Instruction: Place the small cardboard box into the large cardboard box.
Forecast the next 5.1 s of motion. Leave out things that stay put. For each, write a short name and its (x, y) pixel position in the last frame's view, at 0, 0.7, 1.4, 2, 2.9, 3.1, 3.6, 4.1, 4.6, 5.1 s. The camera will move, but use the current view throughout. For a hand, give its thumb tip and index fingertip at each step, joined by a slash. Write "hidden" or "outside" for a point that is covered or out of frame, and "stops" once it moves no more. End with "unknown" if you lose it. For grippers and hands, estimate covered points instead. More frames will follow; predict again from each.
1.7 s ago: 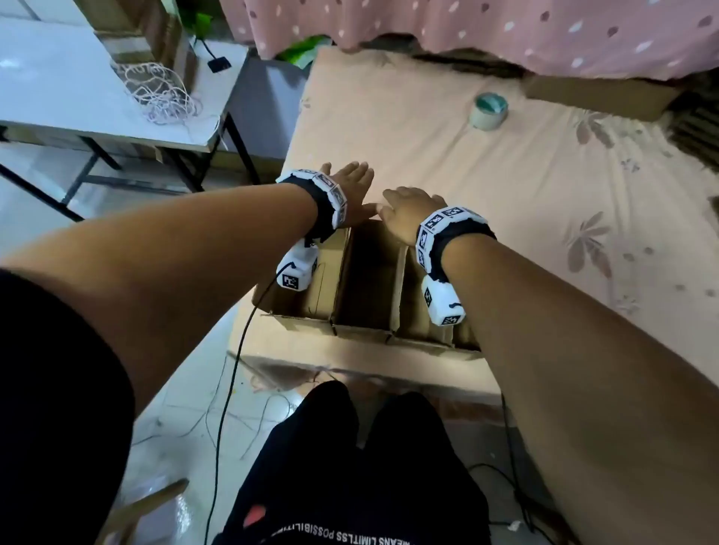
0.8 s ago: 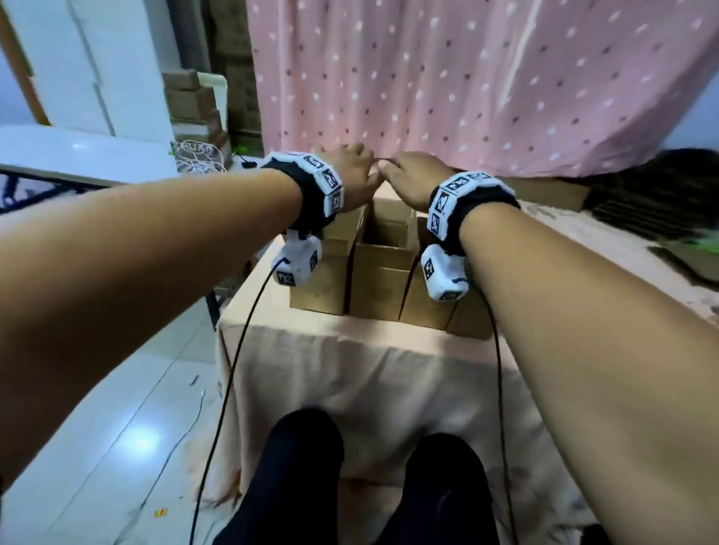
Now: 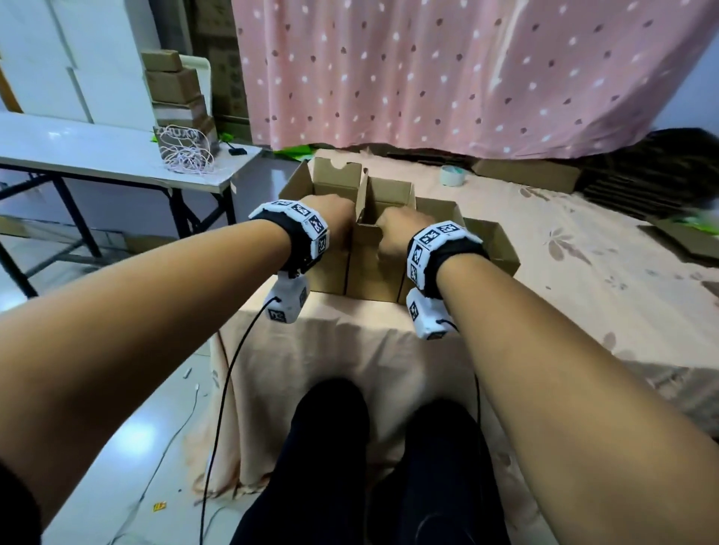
large open cardboard box: (324, 230) (324, 231) (327, 230) (330, 236) (341, 239) (338, 242) (333, 249) (337, 253) stops
small cardboard box with tape-marked flap: (379, 238) (379, 238) (381, 238) (404, 157) (372, 96) (372, 139) (379, 158) (389, 160) (384, 160) (381, 154)
left hand: (346, 244)/(338, 237) (347, 258)/(339, 244) (352, 258)/(339, 240) (377, 244)/(329, 242) (373, 233)/(327, 244) (371, 233)/(327, 247) (358, 231)/(314, 172) (356, 217)/(330, 175) (356, 215)/(323, 181) (332, 227)/(324, 199)
right hand: (385, 253)/(386, 251) (387, 249)/(383, 249) (382, 247)/(390, 238) (421, 180)/(409, 183) (382, 149)/(377, 144) (376, 169)/(375, 170) (355, 187)/(356, 187) (343, 197)/(348, 186) (350, 213)/(342, 185) (316, 217)/(312, 177)

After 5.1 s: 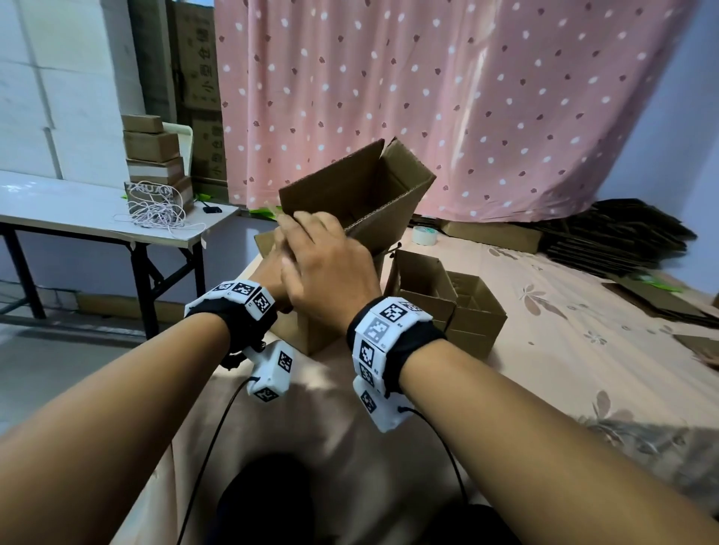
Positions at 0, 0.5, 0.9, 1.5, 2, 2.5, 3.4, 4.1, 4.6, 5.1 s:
large open cardboard box: (312, 309) (323, 296) (308, 296) (282, 296) (282, 296) (282, 296) (282, 296) (282, 296) (304, 297) (299, 298)
small cardboard box with tape-marked flap: (357, 208) (325, 198) (314, 195) (300, 193) (306, 212) (287, 206) (311, 216) (305, 221) (309, 231) (309, 231)
left hand: (305, 278)/(298, 250) (306, 241)/(287, 223) (287, 233)/(273, 210) (261, 190)/(256, 187) (273, 189)/(273, 203) (254, 190)/(245, 188) (266, 193)/(261, 198) (258, 202)/(256, 210) (271, 258)/(252, 215) (278, 254)/(250, 184)
right hand: (287, 263)/(284, 222) (413, 190)/(437, 188) (373, 187)/(384, 193) (357, 167)/(357, 180) (357, 183)/(353, 201) (343, 185)/(346, 210) (363, 219)/(357, 256) (348, 217)/(348, 253) (349, 260)/(367, 207) (350, 258)/(354, 197)

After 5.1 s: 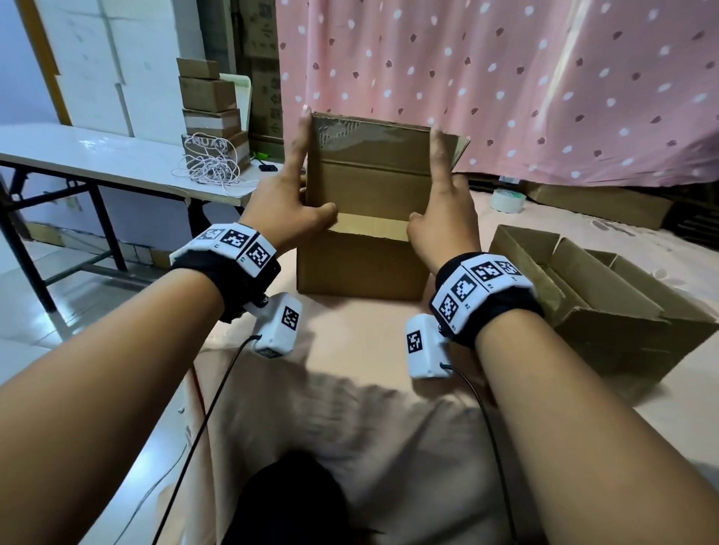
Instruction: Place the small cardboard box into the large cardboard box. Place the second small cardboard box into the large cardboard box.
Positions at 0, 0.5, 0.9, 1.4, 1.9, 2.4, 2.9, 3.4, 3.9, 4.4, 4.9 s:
large open cardboard box: (362, 258) (361, 258) (366, 261) (362, 262) (360, 261) (358, 262) (356, 263) (354, 262) (353, 266) (369, 258) (471, 241)
small cardboard box with tape-marked flap: (373, 176) (374, 179) (374, 179) (372, 180) (372, 184) (373, 194) (372, 196) (373, 194) (373, 197) (382, 197) (391, 179)
left hand: (331, 206)/(299, 107) (337, 208)/(316, 110) (334, 205)/(315, 115) (333, 205)/(316, 120) (335, 209)/(324, 144) (336, 209)/(329, 174) (334, 208)/(326, 182) (335, 211)/(323, 184) (357, 201)/(328, 196) (374, 227)/(339, 205) (408, 221)/(421, 189)
right hand: (425, 216)/(439, 127) (426, 215)/(441, 132) (423, 215)/(440, 134) (420, 215)/(443, 136) (421, 218)/(433, 151) (415, 219)/(427, 190) (413, 212)/(426, 194) (414, 217)/(420, 193) (381, 238)/(421, 202) (443, 242)/(422, 213) (433, 218)/(441, 177)

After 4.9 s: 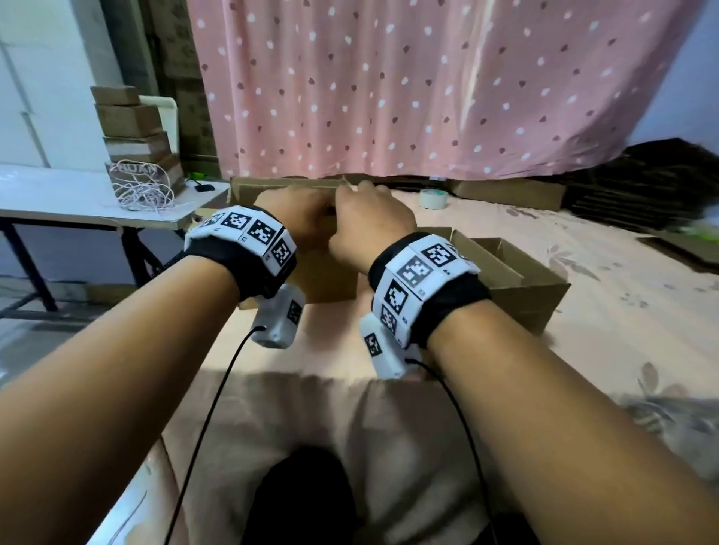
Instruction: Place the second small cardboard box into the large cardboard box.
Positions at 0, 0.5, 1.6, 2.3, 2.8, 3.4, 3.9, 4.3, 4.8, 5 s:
large open cardboard box: (309, 253) (289, 281) (284, 276) (286, 277) (286, 274) (285, 273) (284, 274) (285, 273) (282, 276) (277, 276)
small cardboard box with tape-marked flap: (303, 197) (318, 223) (313, 230) (311, 230) (316, 228) (317, 225) (315, 225) (307, 226) (315, 231) (313, 235)
small plain cardboard box: (463, 270) (434, 294) (428, 300) (427, 303) (427, 300) (418, 269) (430, 188) (359, 125) (325, 118) (317, 134)
left hand: (326, 231)/(335, 202) (304, 250)/(305, 236) (327, 268)/(303, 243) (327, 268)/(305, 242) (327, 267)/(304, 241) (326, 266)/(298, 243) (327, 269)/(303, 245) (330, 269)/(307, 235) (328, 264)/(303, 243) (329, 268)/(302, 243)
right hand: (340, 228)/(345, 191) (405, 266)/(403, 272) (409, 296)/(403, 274) (409, 301)/(398, 274) (409, 301)/(398, 271) (401, 252)/(386, 236) (416, 174)/(397, 166) (363, 126)/(334, 69) (324, 125)/(334, 67) (317, 151)/(321, 100)

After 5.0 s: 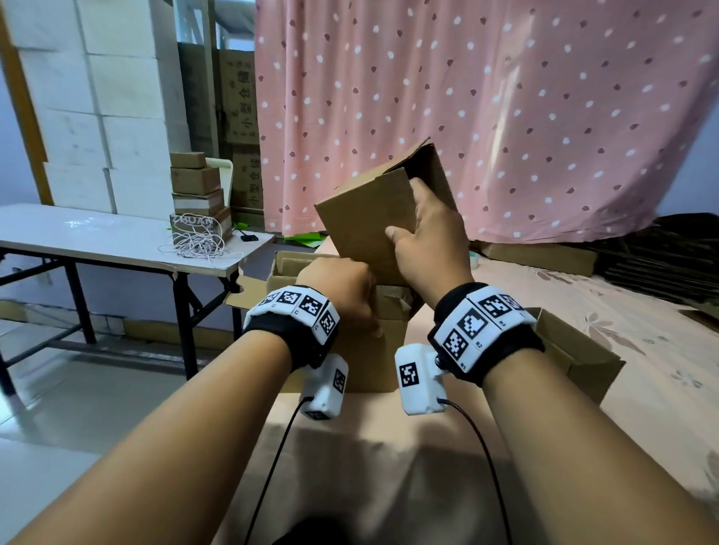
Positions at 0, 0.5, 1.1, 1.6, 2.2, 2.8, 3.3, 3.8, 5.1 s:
small cardboard box with tape-marked flap: (371, 299) (298, 272) hidden hidden (334, 289) stops
small plain cardboard box: (384, 214) (379, 210) (370, 216) (331, 212) (350, 194) (348, 224) (345, 228) (345, 232) (345, 238)
left hand: (386, 332)/(360, 305) (386, 295)/(374, 293) (338, 274)/(321, 200) (320, 242)/(293, 215) (322, 205)/(328, 224) (326, 232)/(334, 244) (314, 242)/(305, 248) (313, 257)/(313, 241) (315, 267)/(314, 247)
right hand: (387, 230)/(393, 189) (391, 248)/(374, 217) (386, 263)/(363, 242) (391, 238)/(445, 209) (390, 190)/(384, 212) (375, 232)/(366, 249) (373, 241)/(365, 253) (376, 247)/(370, 248) (384, 224)/(370, 236)

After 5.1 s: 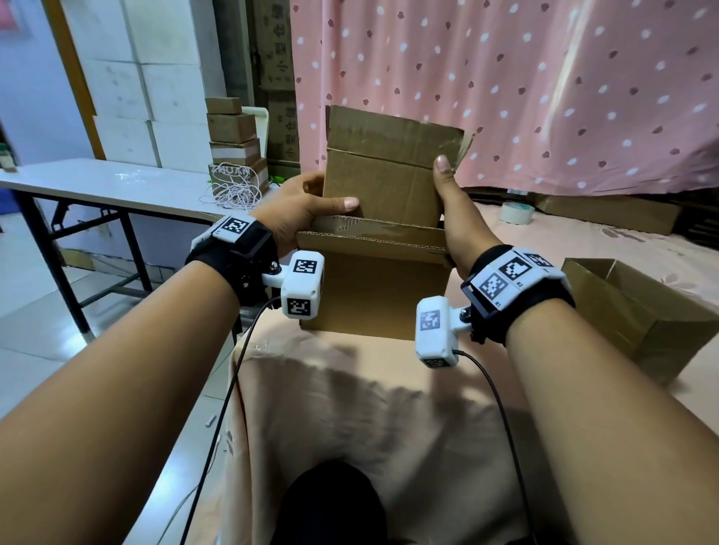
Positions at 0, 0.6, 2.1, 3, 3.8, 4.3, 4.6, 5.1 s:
left hand: (354, 203)/(352, 182) (352, 198)/(350, 186) (330, 142)/(307, 125) (350, 197)/(316, 149) (356, 196)/(329, 155) (346, 182)/(322, 145) (347, 195)/(322, 148) (345, 200)/(330, 144)
right hand: (434, 151)/(415, 174) (435, 159)/(414, 200) (430, 168)/(472, 143) (415, 193)/(467, 148) (411, 204)/(460, 166) (432, 184)/(475, 169) (429, 190)/(473, 167) (425, 198)/(463, 144)

